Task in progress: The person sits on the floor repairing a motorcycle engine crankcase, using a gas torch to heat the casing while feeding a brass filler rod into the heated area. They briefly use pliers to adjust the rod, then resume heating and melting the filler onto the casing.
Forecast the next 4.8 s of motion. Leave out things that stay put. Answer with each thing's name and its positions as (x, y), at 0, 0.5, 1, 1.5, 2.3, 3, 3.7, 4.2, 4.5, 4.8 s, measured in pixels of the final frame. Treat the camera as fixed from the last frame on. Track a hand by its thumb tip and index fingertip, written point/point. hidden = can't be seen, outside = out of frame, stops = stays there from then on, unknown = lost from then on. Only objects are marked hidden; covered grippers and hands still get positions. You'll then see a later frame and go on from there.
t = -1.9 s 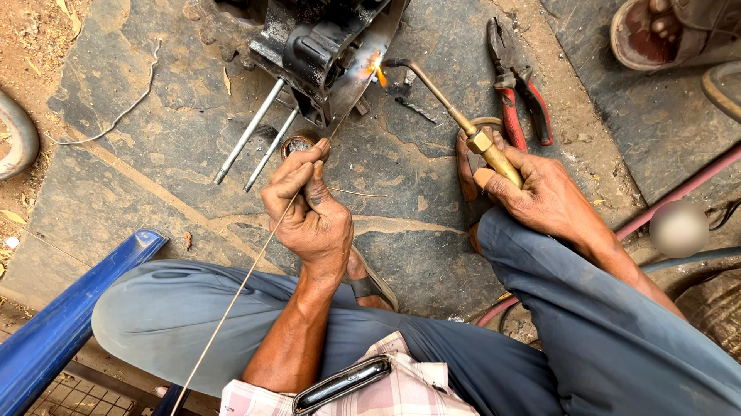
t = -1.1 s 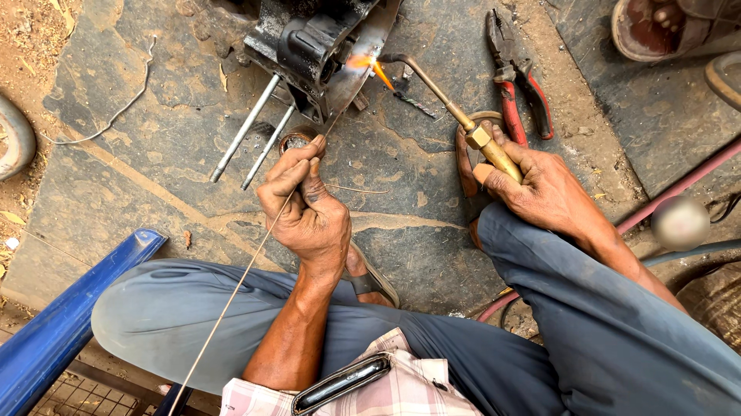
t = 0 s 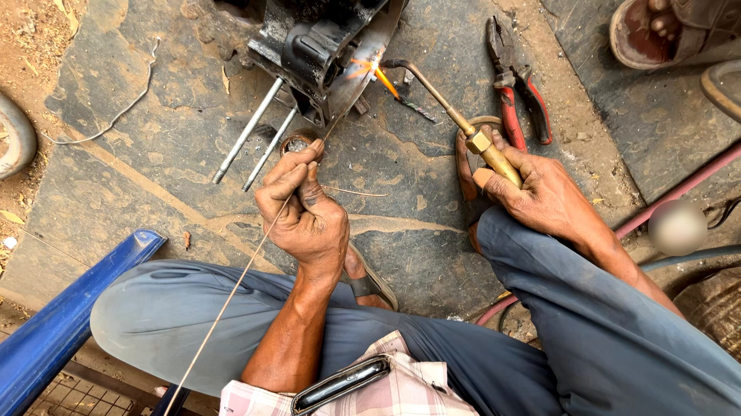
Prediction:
brass gas torch: (478, 141) (477, 141) (478, 140) (476, 142) (476, 141) (477, 139) (477, 137) (490, 134) (491, 136) (494, 131)
long thin brass filler rod: (266, 236) (268, 236) (266, 237) (267, 236) (270, 236) (271, 236) (271, 237) (278, 237) (285, 240) (290, 238)
left hand: (315, 167)/(303, 172) (315, 166)/(303, 171) (316, 165)/(302, 170) (317, 167)/(303, 171) (316, 167)/(304, 172) (319, 164)/(308, 169) (322, 162)/(310, 168) (320, 163)/(309, 169) (327, 165)/(312, 170) (331, 167)/(315, 170)
right hand: (485, 182)/(491, 143) (482, 179)/(487, 143) (483, 180)/(488, 144) (483, 182)/(490, 146) (483, 179)/(487, 144) (481, 177)/(488, 147) (485, 179)/(488, 151) (484, 192)/(506, 177) (483, 188)/(511, 191) (490, 173)/(511, 168)

